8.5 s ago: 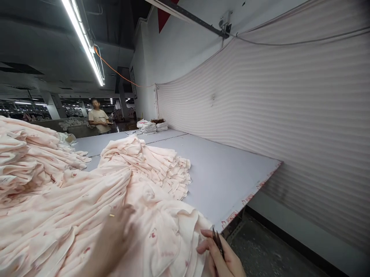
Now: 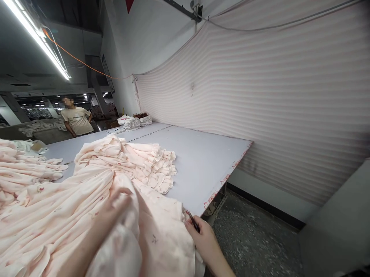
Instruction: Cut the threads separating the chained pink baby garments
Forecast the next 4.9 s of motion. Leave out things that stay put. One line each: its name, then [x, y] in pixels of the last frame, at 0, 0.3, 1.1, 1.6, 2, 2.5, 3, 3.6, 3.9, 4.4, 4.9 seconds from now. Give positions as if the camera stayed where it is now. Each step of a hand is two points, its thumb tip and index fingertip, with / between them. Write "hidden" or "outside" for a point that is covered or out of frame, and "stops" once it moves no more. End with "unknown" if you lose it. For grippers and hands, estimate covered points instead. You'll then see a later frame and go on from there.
black thread snips: [194, 222] [204, 229] [200, 250] [193, 275] [194, 272] [180, 267] [174, 249] [172, 259] [176, 249] outside [233, 254]
pink baby garment: [163, 235] [170, 234] [162, 246] [163, 256] [164, 255] [154, 258] [151, 253] [149, 273] outside [145, 266] [140, 251]
left hand: [146, 209]/[145, 205] [167, 258]/[175, 251] [161, 276]/[165, 271] outside/[165, 270] [161, 272]/[167, 269] [160, 254]/[159, 258] [160, 257]/[158, 266] [158, 254]/[160, 263] [159, 242]/[161, 248] [157, 216]/[153, 223] unknown
right hand: [185, 220]/[187, 228] [194, 227]/[193, 230] [195, 251]/[193, 250] outside outside/[179, 260] [169, 256]/[167, 244] [163, 244]/[162, 252] [161, 255]/[158, 254] [161, 242]/[161, 237] outside [224, 246]/[220, 238]

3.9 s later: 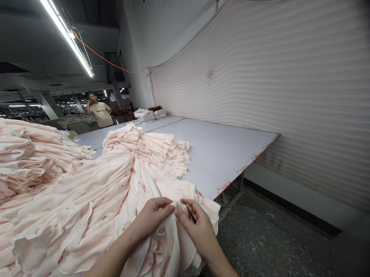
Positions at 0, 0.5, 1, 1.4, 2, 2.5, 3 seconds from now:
black thread snips: [190, 213] [173, 259] [245, 229] [225, 217] [214, 227] [221, 225] [203, 206]
pink baby garment: [165, 235] [162, 227] [158, 215] [155, 203] hidden hidden hidden
pink baby garment: hidden hidden [186, 217] [189, 207] [187, 211] [188, 214] [187, 216]
left hand: [175, 205]/[177, 211] [173, 188]/[169, 194] unknown
right hand: [177, 206]/[176, 204] [163, 255]/[164, 256] [236, 222]/[232, 215] [216, 213]/[210, 217] [215, 229]/[212, 217] [213, 227]/[210, 218] [207, 209]/[201, 204]

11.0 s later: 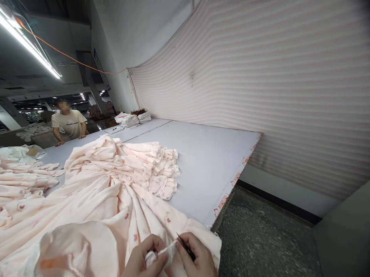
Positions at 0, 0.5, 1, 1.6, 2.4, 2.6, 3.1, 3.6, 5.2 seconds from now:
black thread snips: [186, 248] [185, 244] [183, 251] [186, 249] [229, 250] [222, 250] [217, 261] [210, 260] [190, 248]
pink baby garment: [163, 255] [165, 254] [163, 254] [167, 259] [165, 269] hidden hidden hidden hidden
pink baby garment: hidden hidden hidden hidden [195, 246] [192, 238] [194, 248] [187, 252] [174, 245]
left hand: [167, 252]/[161, 259] [174, 254]/[174, 241] [171, 240]/[169, 250] [173, 244]/[171, 247] [174, 227]/[174, 227] [206, 257]/[202, 250] [176, 243]/[185, 244] [180, 252]/[182, 259] [181, 243]/[177, 243]
right hand: [176, 244]/[176, 253] [175, 235]/[175, 247] [175, 253]/[170, 246] [177, 251]/[174, 250] [221, 242]/[221, 242] [212, 242]/[209, 248] [215, 265]/[209, 244] [204, 258]/[202, 257] [180, 244]/[177, 251]

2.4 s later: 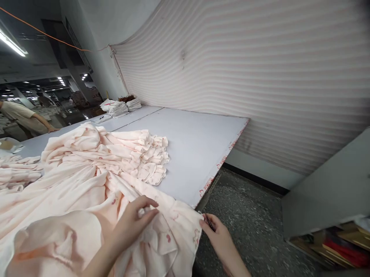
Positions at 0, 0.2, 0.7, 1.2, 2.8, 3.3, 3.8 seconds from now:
black thread snips: [209, 223] [202, 225] [197, 234] [191, 234] [173, 226] [188, 248] [187, 250]
pink baby garment: [179, 223] [175, 217] [176, 226] [170, 229] [157, 225] [161, 234] [160, 238]
left hand: [157, 210]/[158, 210] [187, 232]/[184, 226] [159, 223]/[168, 223] [163, 230]/[165, 236] [163, 223]/[161, 223] [151, 237]/[162, 239] [147, 244]/[159, 244]
right hand: [202, 218]/[203, 218] [193, 219]/[191, 224] [196, 237]/[191, 221] [185, 233]/[184, 232] [162, 224]/[161, 230] [172, 246]/[169, 245] [179, 258]/[170, 237]

